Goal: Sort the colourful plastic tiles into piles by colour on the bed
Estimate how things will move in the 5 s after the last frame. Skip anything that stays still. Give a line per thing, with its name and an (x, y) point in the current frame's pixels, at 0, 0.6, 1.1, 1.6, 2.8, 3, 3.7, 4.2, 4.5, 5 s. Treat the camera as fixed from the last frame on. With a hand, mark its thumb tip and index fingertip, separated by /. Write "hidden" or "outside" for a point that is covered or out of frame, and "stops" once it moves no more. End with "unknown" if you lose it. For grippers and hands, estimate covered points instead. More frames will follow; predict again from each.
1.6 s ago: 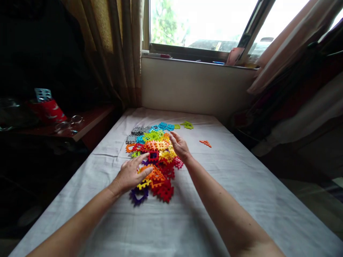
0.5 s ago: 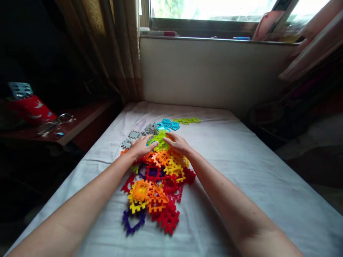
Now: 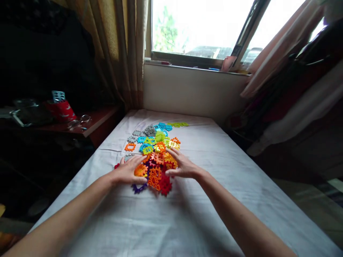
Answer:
heap of mixed-colour plastic tiles: (155, 161) (157, 146) (156, 149) (157, 162) (157, 156) stops
yellow square frame tile: hidden (174, 167) (174, 167) (174, 167) (187, 179) (187, 178) (148, 180) stops
red lattice square tile: hidden hidden (161, 169) (171, 184) (173, 172) (173, 172) (175, 170) (207, 170) (207, 170) hidden
red solid square tile: hidden hidden hidden hidden hidden hidden hidden (172, 171) (173, 170) (201, 164)
left hand: (146, 179)/(147, 157) (155, 145)/(152, 135) (151, 148)/(145, 143) (145, 177)/(142, 156) (131, 168)/(131, 161) (127, 166)/(127, 160) (130, 167)/(129, 160) (131, 169)/(131, 165) stops
right hand: (164, 174)/(163, 150) (160, 144)/(162, 130) (165, 144)/(170, 139) (170, 171)/(171, 154) (181, 183)/(182, 175) (182, 179)/(182, 172) (176, 174)/(175, 167) (182, 170)/(182, 167) (171, 175)/(173, 173) (197, 167)/(199, 164)

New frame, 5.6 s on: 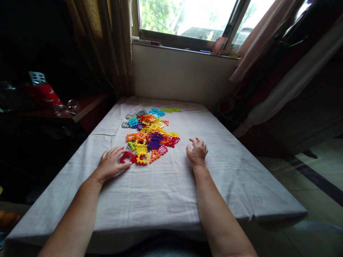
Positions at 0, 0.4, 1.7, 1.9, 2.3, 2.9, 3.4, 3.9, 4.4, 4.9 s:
red square frame tile: (127, 158) (126, 152) (199, 145) (202, 146) (202, 146) (202, 146) hidden hidden hidden hidden
red triangular tile: hidden hidden (127, 148) (121, 144) (147, 151) (209, 138) (209, 147) (209, 147) hidden hidden
red window square tile: (162, 150) (162, 150) (162, 150) (162, 150) (162, 150) (162, 150) (162, 150) (163, 153) (199, 142) (200, 145)
left hand: (130, 163)/(127, 153) (128, 150)/(126, 147) (123, 150)/(123, 151) (118, 147)/(119, 148) (142, 153)/(143, 153) (147, 162)/(149, 154) (154, 160)/(156, 149) (150, 159)/(149, 150) (154, 154)/(152, 143) (154, 154)/(154, 145)
right hand: (189, 146)/(188, 140) (159, 152)/(157, 147) (197, 141)/(195, 139) (182, 142)/(180, 141) (153, 154)/(152, 152) (210, 142)/(209, 142) (184, 144)/(182, 142) (163, 158)/(166, 157) (196, 144)/(198, 144) (174, 147)/(174, 140)

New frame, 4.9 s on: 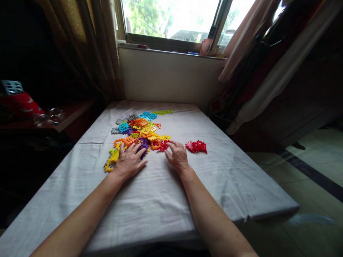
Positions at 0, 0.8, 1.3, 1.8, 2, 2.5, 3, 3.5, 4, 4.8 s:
red toothed tile: (163, 146) (172, 148) (196, 146) hidden hidden hidden hidden hidden hidden hidden
red square tile: hidden (135, 146) (135, 146) (133, 147) (139, 145) (188, 145) (193, 139) (193, 139) hidden hidden
red triangular tile: hidden (166, 144) (166, 144) (166, 144) (166, 144) (166, 144) (166, 144) (164, 143) (202, 141) (200, 141)
small red toothed tile: hidden hidden hidden hidden hidden hidden hidden hidden (168, 143) (176, 142)
left hand: (146, 160)/(146, 150) (115, 154)/(115, 153) stops
right hand: (167, 150)/(167, 143) (169, 152)/(169, 150) (172, 147)/(171, 145) (135, 150)/(135, 150) (139, 148)/(140, 149) (188, 146)/(191, 140) (176, 140)/(179, 133) (167, 145)/(166, 143) (203, 140)/(203, 139) (174, 145)/(174, 145)

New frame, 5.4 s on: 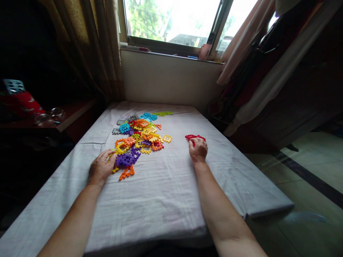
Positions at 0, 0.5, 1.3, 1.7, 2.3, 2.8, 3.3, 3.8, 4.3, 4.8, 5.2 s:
red triangular tile: (160, 146) (158, 145) (182, 140) (192, 142) hidden hidden hidden hidden hidden hidden hidden
red openwork tile: hidden (135, 136) (135, 136) (135, 136) (135, 136) (185, 138) (186, 132) (182, 127) hidden hidden hidden
red plastic tile: hidden hidden hidden hidden hidden hidden (132, 122) (132, 122) (129, 121) (187, 128) (188, 129)
orange square frame tile: (156, 146) (149, 149) stops
left hand: (114, 155)/(115, 153) (115, 154)/(116, 152) (115, 155)/(116, 152) (115, 155)/(117, 152) (115, 155)/(118, 152) (116, 154)/(117, 152) (119, 156)/(118, 151) (123, 159)/(119, 150) (122, 158)/(119, 149) (124, 160)/(119, 149) (128, 171)/(124, 151)
right hand: (189, 142)/(188, 141) (153, 154)/(151, 149) (184, 145)/(183, 144) (170, 144)/(169, 144) (136, 139)/(134, 134) (182, 140)/(186, 134) (183, 135)/(189, 130) (156, 126)/(155, 123) (133, 123)/(132, 124) (187, 127)/(188, 126) (172, 137)/(170, 134)

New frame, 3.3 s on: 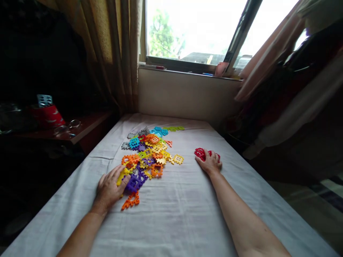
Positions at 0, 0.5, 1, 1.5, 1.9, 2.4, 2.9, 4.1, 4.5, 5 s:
heap of mixed-colour plastic tiles: (146, 156) (146, 156) (146, 156) (146, 156) (148, 157) (147, 154) (147, 155) (147, 155) (145, 157) (142, 161)
red plastic tile: (143, 138) (143, 138) (140, 137) (202, 149) (203, 151) hidden hidden hidden hidden hidden
lime green tiles: (175, 128) (175, 128) (175, 128) (175, 128) (175, 128) (175, 128) (175, 128) (171, 129) (157, 134) (146, 151)
orange triangular tile: (131, 201) (131, 201) (131, 201) (131, 201) (134, 192) (134, 177) (134, 184) stops
left hand: (126, 176)/(125, 168) (129, 180)/(127, 168) (129, 179)/(127, 167) (130, 181)/(127, 166) (134, 194)/(132, 169) (130, 168)/(129, 159) (119, 164)/(118, 158) (116, 166)/(116, 161) (121, 165)/(120, 160) (130, 168)/(129, 160)
right hand: (197, 156)/(204, 150) (167, 143)/(167, 140) (144, 138)/(143, 139) (202, 147)/(202, 145) (184, 157)/(182, 154) (174, 162)/(174, 154) (194, 149)/(200, 144) (166, 128)/(169, 128) (151, 137)/(152, 132) (146, 154)/(146, 145)

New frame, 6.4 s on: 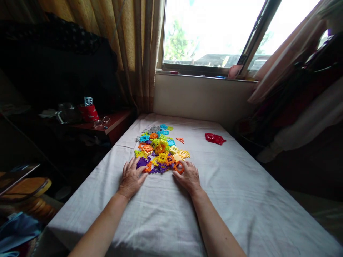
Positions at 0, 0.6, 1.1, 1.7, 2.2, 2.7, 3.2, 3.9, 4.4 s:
orange square frame tile: (179, 167) (183, 164) (182, 166) (182, 166) (183, 165) (198, 163) (203, 165) stops
orange triangular tile: (148, 168) (147, 166) (146, 168) (144, 168) (143, 167) (148, 166) (156, 171) (181, 159) (181, 160)
left hand: (145, 173)/(146, 168) (145, 170)/(147, 168) (144, 170)/(146, 168) (142, 169)/(144, 167) (142, 169)/(144, 167) (144, 170)/(146, 168) (149, 173)/(154, 171) (148, 171)/(152, 160) (148, 171)/(152, 160)
right hand: (175, 170)/(178, 162) (181, 167)/(182, 160) (181, 168)/(181, 162) (180, 168)/(181, 162) (180, 168)/(181, 162) (194, 164)/(198, 159) (158, 179)/(157, 165) (182, 163)/(182, 159) (183, 163)/(183, 160)

